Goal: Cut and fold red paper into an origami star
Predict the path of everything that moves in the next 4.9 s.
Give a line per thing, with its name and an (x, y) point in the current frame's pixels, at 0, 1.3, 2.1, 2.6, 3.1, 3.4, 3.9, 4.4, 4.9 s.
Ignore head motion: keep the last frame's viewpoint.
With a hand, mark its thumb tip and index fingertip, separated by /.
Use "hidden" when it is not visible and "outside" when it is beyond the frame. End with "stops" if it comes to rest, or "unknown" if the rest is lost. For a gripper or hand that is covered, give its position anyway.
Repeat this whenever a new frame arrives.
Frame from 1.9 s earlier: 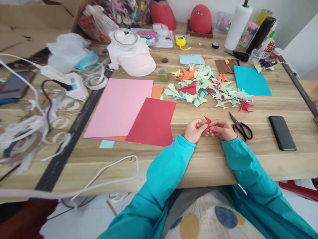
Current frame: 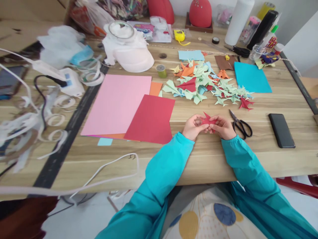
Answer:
right hand: (210, 125)/(210, 121) (210, 126)/(207, 123) (212, 122)/(211, 120) (210, 125)/(209, 115) (208, 127)/(208, 114) (209, 126)/(208, 113) (209, 125)/(208, 114) (211, 122)/(210, 116) (209, 125)/(208, 118)

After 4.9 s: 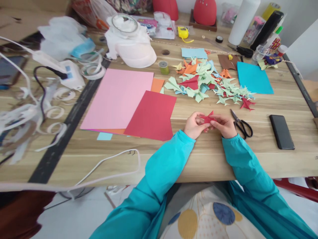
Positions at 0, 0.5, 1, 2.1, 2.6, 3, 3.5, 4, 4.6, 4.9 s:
red origami paper star: (208, 119) (211, 117) (211, 115) (213, 118) (214, 117) (214, 118) stops
left hand: (214, 124)/(205, 116) (211, 121)/(205, 111) (213, 122)/(207, 119) (210, 125)/(211, 125) (211, 123)/(213, 122) (213, 124)/(214, 124) (213, 125)/(214, 125) stops

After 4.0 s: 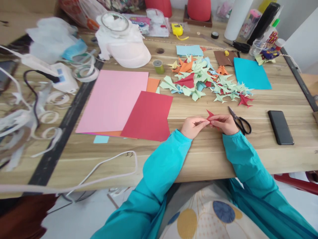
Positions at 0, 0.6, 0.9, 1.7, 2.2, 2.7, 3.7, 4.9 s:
left hand: (210, 123)/(210, 123) (210, 125)/(210, 124) (209, 125)/(209, 124) (210, 126)/(208, 126) (210, 124)/(209, 124) (208, 123)/(205, 123) (209, 123)/(204, 122) (205, 121)/(206, 116)

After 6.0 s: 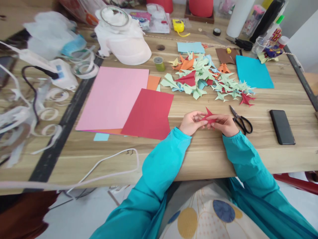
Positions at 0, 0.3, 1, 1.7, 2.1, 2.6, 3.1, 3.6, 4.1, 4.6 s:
left hand: (211, 123)/(207, 116) (211, 122)/(207, 115) (208, 116)/(207, 115) (209, 120)/(207, 115) (209, 120)/(207, 116) (208, 121)/(207, 120) (208, 122)/(205, 122) stops

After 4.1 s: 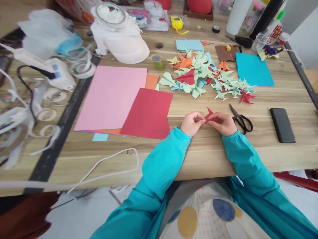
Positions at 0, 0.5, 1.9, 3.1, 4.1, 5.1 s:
red origami paper star: (210, 116) (210, 116) (211, 117) (210, 115) (206, 113) (206, 111)
left hand: (208, 121)/(205, 120) (210, 122)/(205, 121) (205, 123)/(203, 119) (208, 120)/(203, 117) (210, 121)/(205, 115) (207, 118)/(204, 111)
right hand: (208, 123)/(207, 120) (209, 122)/(208, 119) (213, 122)/(212, 116) (213, 120)/(209, 113) (209, 122)/(210, 108) (207, 123)/(214, 101)

